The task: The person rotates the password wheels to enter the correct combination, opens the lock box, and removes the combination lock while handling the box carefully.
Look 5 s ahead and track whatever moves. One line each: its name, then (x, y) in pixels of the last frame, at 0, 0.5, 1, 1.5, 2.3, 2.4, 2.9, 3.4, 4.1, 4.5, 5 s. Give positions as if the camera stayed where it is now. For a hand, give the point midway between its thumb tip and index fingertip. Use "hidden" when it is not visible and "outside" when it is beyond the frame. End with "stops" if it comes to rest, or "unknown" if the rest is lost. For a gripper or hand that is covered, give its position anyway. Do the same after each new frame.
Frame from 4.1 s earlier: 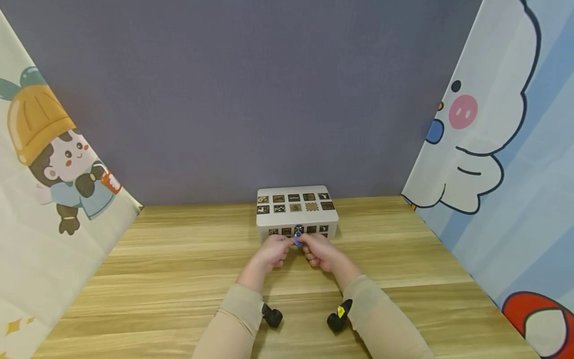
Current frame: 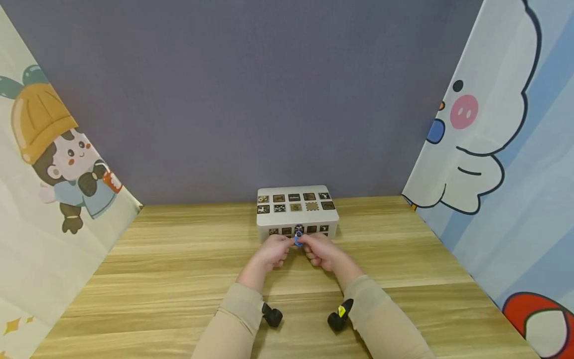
right hand: (299, 245) (300, 246) (299, 244) (304, 238) (308, 235) (307, 236) (303, 242) stops

